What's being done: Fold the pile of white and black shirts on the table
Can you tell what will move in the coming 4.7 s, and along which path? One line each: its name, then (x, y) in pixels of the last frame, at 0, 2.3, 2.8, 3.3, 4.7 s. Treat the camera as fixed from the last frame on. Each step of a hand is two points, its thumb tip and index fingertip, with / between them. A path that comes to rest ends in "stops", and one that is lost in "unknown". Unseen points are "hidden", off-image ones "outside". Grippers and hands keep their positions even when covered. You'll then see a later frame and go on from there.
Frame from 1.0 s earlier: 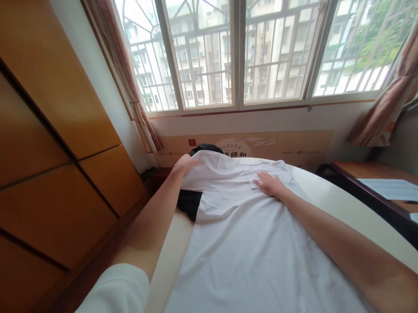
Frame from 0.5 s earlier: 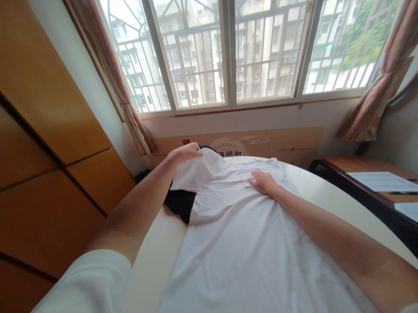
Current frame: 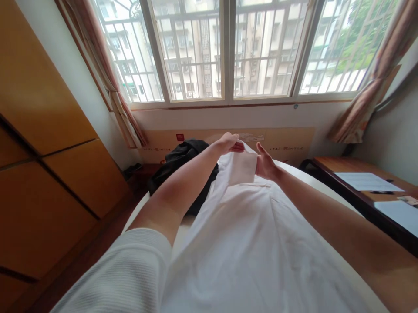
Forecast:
white shirt: (245, 230) (269, 238) (266, 238) (268, 236) (272, 253)
right hand: (248, 152)/(240, 160) (272, 177)/(273, 170) (272, 176)/(274, 175) (273, 169)/(275, 170) (257, 172)/(262, 170)

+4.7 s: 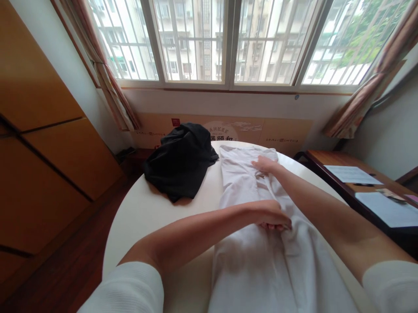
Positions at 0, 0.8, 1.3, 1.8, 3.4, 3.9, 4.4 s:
white shirt: (261, 233) (260, 220) (259, 219) (258, 218) (240, 214) stops

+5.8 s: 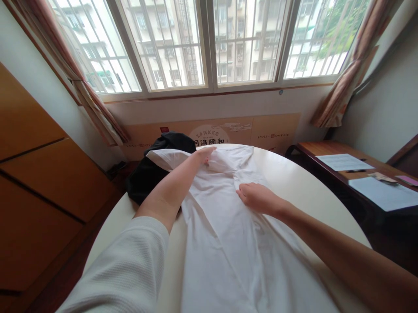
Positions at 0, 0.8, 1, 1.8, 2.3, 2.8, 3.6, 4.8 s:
white shirt: (229, 219) (228, 216) (229, 219) (233, 231) (233, 221) (239, 227) (232, 214) (232, 214)
right hand: (238, 191)/(243, 199) (239, 196)/(245, 204) (236, 197)/(244, 204) (237, 192)/(236, 179) (237, 167)/(240, 161) (236, 158)/(244, 151) (243, 157)/(247, 153) (247, 158)/(252, 153)

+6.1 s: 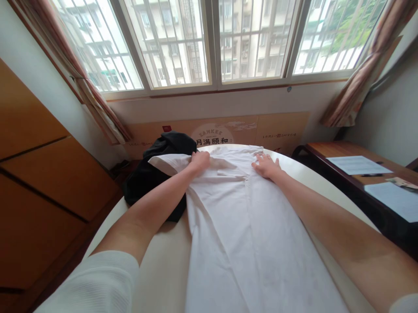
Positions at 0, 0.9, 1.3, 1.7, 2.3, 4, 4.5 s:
left hand: (208, 160)/(206, 154) (230, 170)/(217, 158) (214, 174)/(210, 164) (223, 171)/(217, 164) (215, 172)/(216, 163) (217, 163)/(213, 156) (229, 171)/(228, 166)
right hand: (252, 162)/(257, 155) (252, 162)/(257, 155) (251, 161)/(257, 155) (254, 155)/(260, 153) (236, 175)/(240, 166) (241, 184)/(249, 171) (253, 156)/(258, 152)

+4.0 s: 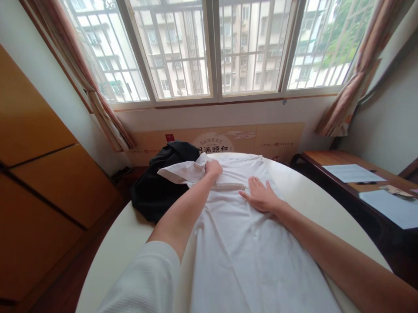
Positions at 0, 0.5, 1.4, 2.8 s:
left hand: (218, 170)/(215, 164) (230, 177)/(229, 173) (231, 179)/(229, 174) (195, 154)/(194, 160)
right hand: (241, 189)/(248, 178) (253, 163)/(257, 159) (252, 161)/(258, 159) (241, 206)/(237, 192)

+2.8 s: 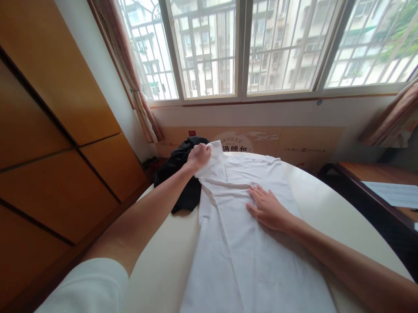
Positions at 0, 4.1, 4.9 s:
left hand: (210, 149)/(208, 154) (212, 226)/(203, 231) (210, 227)/(195, 234)
right hand: (247, 204)/(246, 191) (272, 165)/(277, 163) (275, 161)/(279, 162)

